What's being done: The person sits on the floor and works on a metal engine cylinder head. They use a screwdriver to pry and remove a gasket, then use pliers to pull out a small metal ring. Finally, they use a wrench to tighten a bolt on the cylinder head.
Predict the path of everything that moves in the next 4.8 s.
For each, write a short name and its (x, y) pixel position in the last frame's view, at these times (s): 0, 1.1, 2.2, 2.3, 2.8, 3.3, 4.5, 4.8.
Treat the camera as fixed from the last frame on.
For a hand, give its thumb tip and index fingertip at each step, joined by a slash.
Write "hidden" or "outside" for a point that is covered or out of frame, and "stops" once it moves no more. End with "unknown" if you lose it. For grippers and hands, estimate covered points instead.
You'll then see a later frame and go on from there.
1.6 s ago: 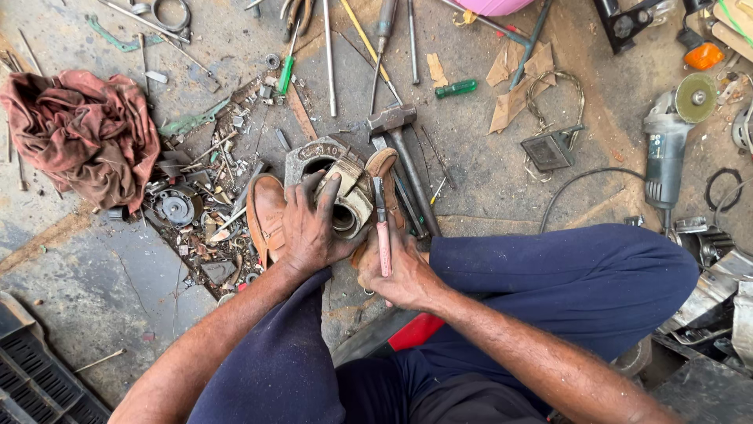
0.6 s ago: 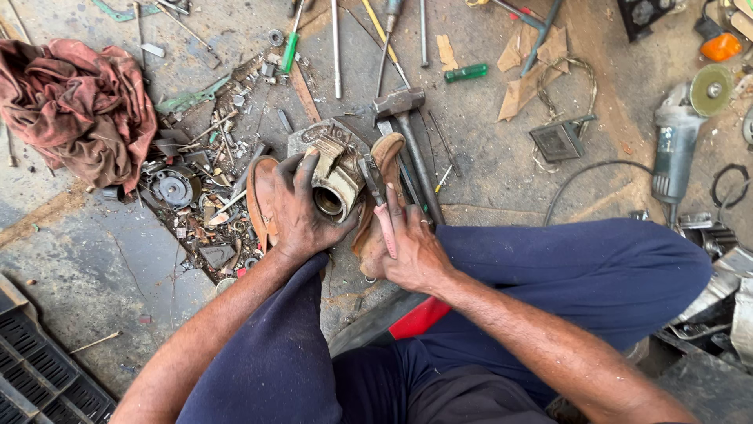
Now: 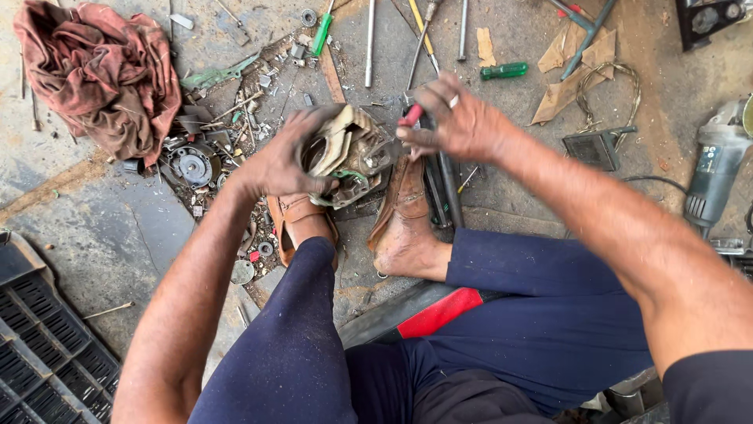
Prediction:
pink-handled pliers: (411, 118) hidden (424, 209) stops
left hand: (326, 189)/(340, 105) (351, 182)/(343, 115) (347, 190)/(352, 121) (346, 190)/(350, 122) (343, 192)/(348, 121) (346, 189)/(350, 119) (344, 190)/(343, 126) (345, 189)/(343, 127)
right hand: (418, 146)/(394, 141) (379, 161)/(388, 140) (369, 166)/(376, 136) (373, 169)/(372, 134) (370, 165)/(374, 136) (372, 163)/(376, 131) (373, 178)/(370, 132) (368, 170)/(376, 116)

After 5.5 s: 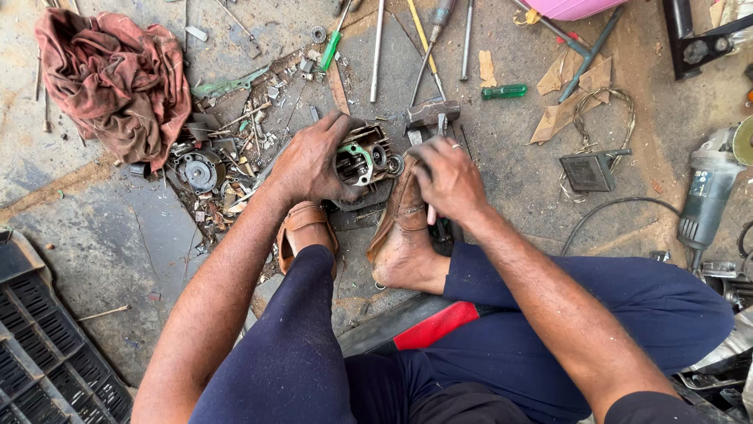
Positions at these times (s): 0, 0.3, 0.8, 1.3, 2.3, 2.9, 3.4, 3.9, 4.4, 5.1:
metal engine cylinder head: (360, 161) (359, 159) (353, 162) (342, 161) (347, 158) (348, 153) (354, 158) (353, 152) (355, 159) (323, 138)
short camshaft with ring bearing: (395, 164) (398, 169) (419, 157) (508, 181) (566, 170) (575, 179) (555, 175) (479, 172) (471, 178) (595, 183)
left hand: (355, 193)/(361, 126) (354, 192)/(361, 124) (349, 196)/(353, 124) (341, 193)/(325, 124) (347, 189)/(332, 119) (347, 185)/(335, 119) (351, 187)/(341, 119) (352, 183)/(336, 116) (355, 189)/(338, 118) (325, 172)/(316, 92)
right hand: (413, 170)/(413, 152) (397, 181)/(399, 158) (419, 163)/(428, 163) (524, 171)/(496, 166) (578, 180)/(564, 159) (591, 183)/(577, 164) (551, 186)/(559, 162) (495, 163)/(473, 170) (469, 180)/(465, 169) (587, 193)/(592, 170)

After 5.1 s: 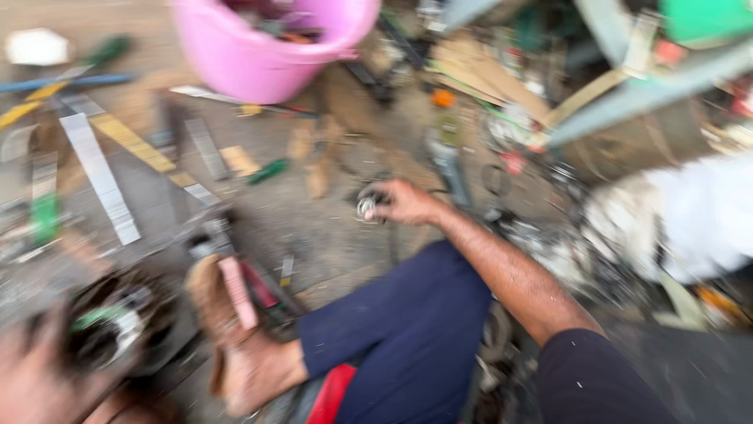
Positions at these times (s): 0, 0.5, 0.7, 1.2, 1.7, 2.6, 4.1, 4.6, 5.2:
metal engine cylinder head: (112, 327) (127, 323) (132, 321) (145, 317) (143, 344) (144, 371) (165, 366) (152, 361) (136, 326)
short camshaft with ring bearing: (371, 205) (534, 194) (579, 209) hidden hidden hidden hidden hidden hidden
left hand: (136, 356)/(75, 294) (221, 272)/(170, 256) (227, 271)/(172, 256) (162, 335)/(95, 323) (166, 367)/(95, 339) (181, 408)/(87, 377) (191, 399)/(103, 373) (185, 379)/(94, 364) (170, 342)/(90, 325)
right hand: (370, 215)/(364, 197) (530, 201)/(531, 182) (571, 222)/(576, 205) (479, 163)/(492, 152) (292, 259)/(283, 238) (204, 374)/(193, 322) (234, 354)/(223, 319) (218, 335)/(204, 304) (246, 298)/(237, 269)

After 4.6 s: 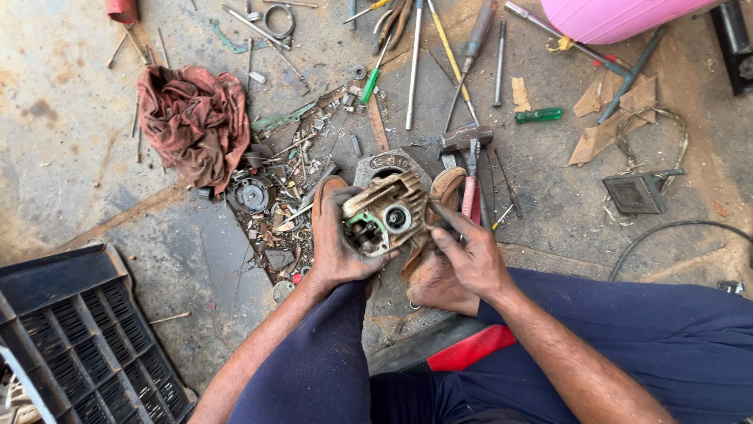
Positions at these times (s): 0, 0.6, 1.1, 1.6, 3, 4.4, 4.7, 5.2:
metal engine cylinder head: (384, 218) (383, 183) (389, 186) (387, 189) (390, 180) (388, 181) stops
grey-green T-handle socket wrench: (579, 46) (579, 46) (579, 46) (579, 46) (569, 41) (463, 212) (416, 217) (386, 252)
left hand: (395, 248)/(357, 195) (395, 211)/(361, 162) (394, 217)/(364, 162) (401, 226)/(365, 149) (405, 216)/(365, 147) (399, 216)/(363, 151) (395, 209)/(362, 152) (400, 219)/(363, 155)
right hand: (433, 233)/(436, 200) (470, 219)/(476, 188) (514, 196)/(527, 162) (604, 87)/(619, 82) (612, 48)/(599, 72) (540, 224)/(542, 199) (457, 211)/(424, 173) (461, 396)/(430, 257)

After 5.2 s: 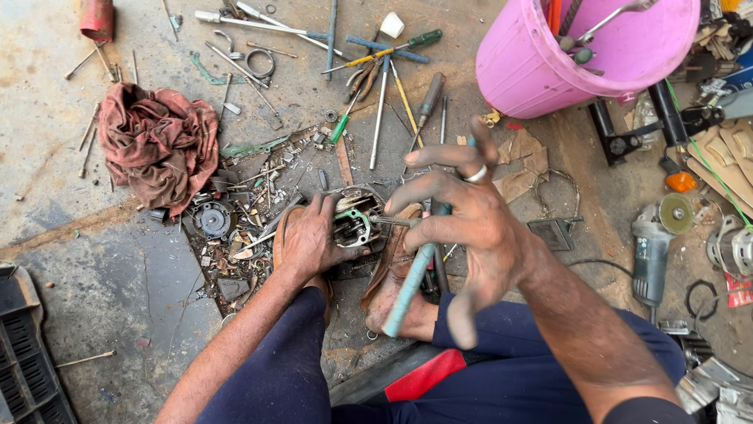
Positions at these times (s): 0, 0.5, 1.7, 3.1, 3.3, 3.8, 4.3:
grey-green T-handle socket wrench: (414, 223) (439, 202) (452, 108) (358, 51) (345, 53) stops
blue T-handle socket wrench: (381, 104) (381, 104) (381, 104) (381, 104) (385, 90) (410, 69) (488, 41)
left hand: (366, 255)/(335, 195) (360, 250)/(335, 191) (368, 252)/(340, 193) (367, 254)/(336, 178) stops
right hand: (468, 351)/(426, 252) (416, 255)/(395, 200) (468, 136)/(463, 134) (374, 112)/(374, 109) (373, 126)/(389, 123) (406, 109)/(418, 107) (464, 96)/(475, 83)

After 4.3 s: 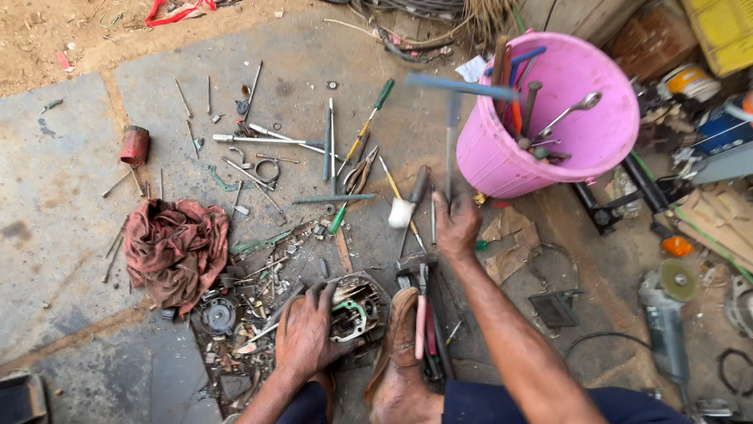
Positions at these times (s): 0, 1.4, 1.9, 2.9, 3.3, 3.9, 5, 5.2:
blue T-handle socket wrench: (451, 147) (401, 271) (438, 292) (385, 284) (380, 294) (400, 282) (413, 271) (412, 269)
left hand: (357, 341)/(329, 277) (360, 337)/(329, 277) (370, 348)/(362, 277) (368, 340)/(367, 286) (362, 339)/(344, 280) (366, 343)/(344, 284) (353, 326)/(347, 288) (353, 325)/(346, 290)
right hand: (440, 190)/(449, 178) (402, 327)/(401, 308) (470, 289)/(472, 269) (381, 277)/(362, 263) (382, 379)/(370, 323) (416, 287)/(387, 224) (431, 247)/(433, 198) (430, 249)/(416, 210)

